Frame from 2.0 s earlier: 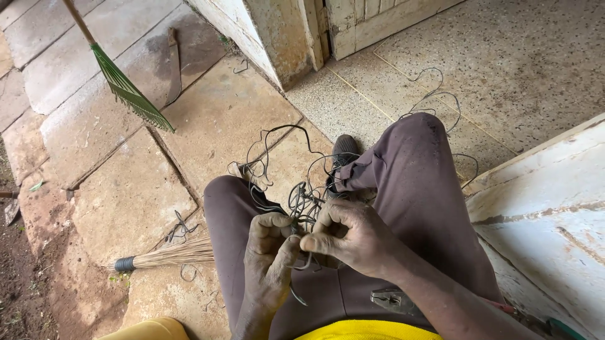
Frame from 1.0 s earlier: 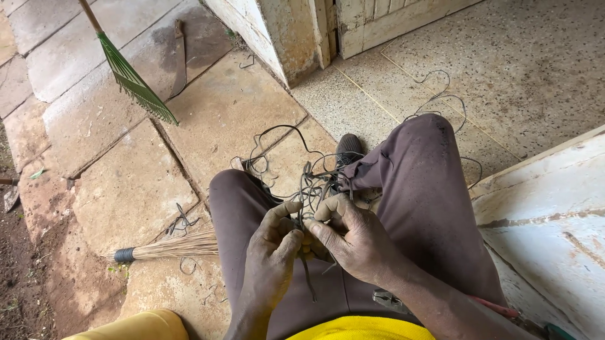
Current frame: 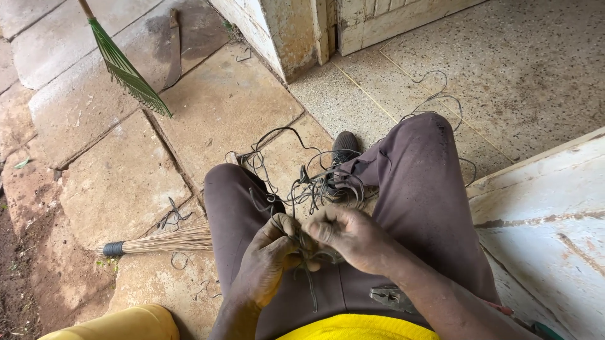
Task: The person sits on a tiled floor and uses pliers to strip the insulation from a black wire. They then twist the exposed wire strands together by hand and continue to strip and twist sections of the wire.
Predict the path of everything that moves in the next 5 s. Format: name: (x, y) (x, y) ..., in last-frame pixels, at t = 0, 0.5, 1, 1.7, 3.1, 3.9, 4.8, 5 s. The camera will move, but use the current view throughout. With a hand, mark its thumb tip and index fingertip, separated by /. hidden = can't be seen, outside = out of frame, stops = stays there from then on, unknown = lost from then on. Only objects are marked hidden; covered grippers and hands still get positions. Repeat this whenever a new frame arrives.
tangled black wire: (301, 219) (296, 228) (290, 241) (301, 225) (309, 202) (303, 204) (311, 204) (308, 210)
left hand: (296, 234)/(291, 232) (295, 239)/(293, 230) (287, 255)/(283, 249) (281, 238)/(287, 235) (271, 212)/(257, 197) (300, 224)/(294, 213) (296, 234)/(291, 231) (293, 224)/(279, 240)
right hand: (314, 229)/(312, 236) (307, 272)/(306, 254) (291, 267)/(285, 255) (310, 212)/(305, 205) (319, 193)/(325, 213) (307, 223)/(317, 212) (311, 238)/(324, 222) (308, 236)/(325, 227)

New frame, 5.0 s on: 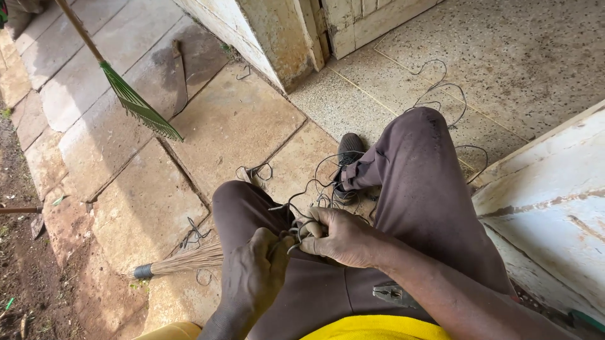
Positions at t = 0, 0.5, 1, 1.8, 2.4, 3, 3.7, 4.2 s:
tangled black wire: (302, 223) (301, 245) (299, 243) (304, 244) (308, 245) (298, 242) (310, 233) (286, 244)
left hand: (289, 238)/(277, 256) (284, 247)/(301, 267) (280, 249)/(296, 230) (291, 245)/(293, 233) (293, 241)/(288, 231) (297, 246)/(297, 241) (311, 245)/(307, 236) (263, 225)/(273, 232)
right hand: (305, 249)/(321, 239) (310, 245)/(319, 247) (309, 231)/(303, 237) (317, 232)/(316, 238) (316, 226)/(316, 229) (300, 241)/(308, 235) (312, 220)/(319, 233) (294, 238)/(304, 244)

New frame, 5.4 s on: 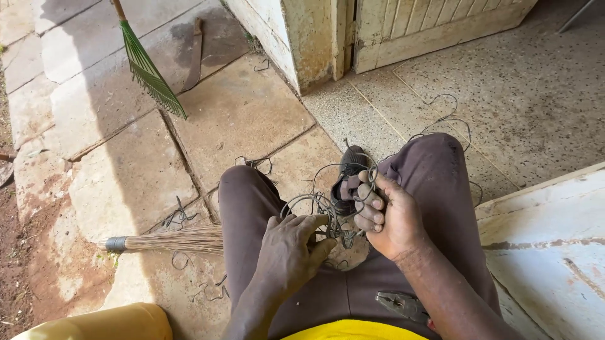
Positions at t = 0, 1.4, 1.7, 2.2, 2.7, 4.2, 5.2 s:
tangled black wire: (326, 215) (288, 209) (291, 213) (293, 219) (298, 222) (290, 232) (300, 229)
left hand: (333, 242)/(325, 218) (262, 216)/(263, 220) (274, 220)/(273, 236) (262, 221)/(275, 225) (264, 219)/(284, 229) (287, 250)/(278, 249) (255, 233)/(230, 229)
right hand: (379, 175)/(366, 178) (326, 232)/(322, 236) (314, 245)/(323, 236) (338, 227)/(313, 209) (318, 235)/(314, 230) (329, 238)/(327, 234) (338, 229)/(319, 225)

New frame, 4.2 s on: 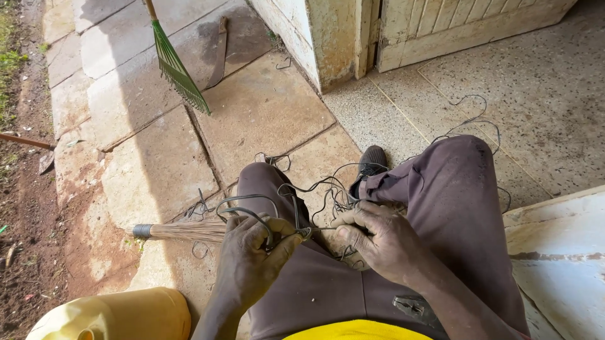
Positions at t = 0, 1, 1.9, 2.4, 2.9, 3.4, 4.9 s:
tangled black wire: (304, 225) (314, 222) (309, 215) (314, 219) (318, 224) (311, 222) (314, 237)
left hand: (300, 242)/(291, 240) (269, 224)/(245, 219) (295, 233)/(281, 235) (305, 241)/(291, 238) (298, 249)/(307, 239) (297, 233)/(301, 234) (299, 247)/(307, 245)
right hand: (343, 232)/(341, 228) (352, 224)/(333, 219) (348, 229)/(339, 225) (344, 223)/(340, 231) (346, 217)/(341, 230) (327, 251)/(314, 233) (333, 247)/(330, 247)

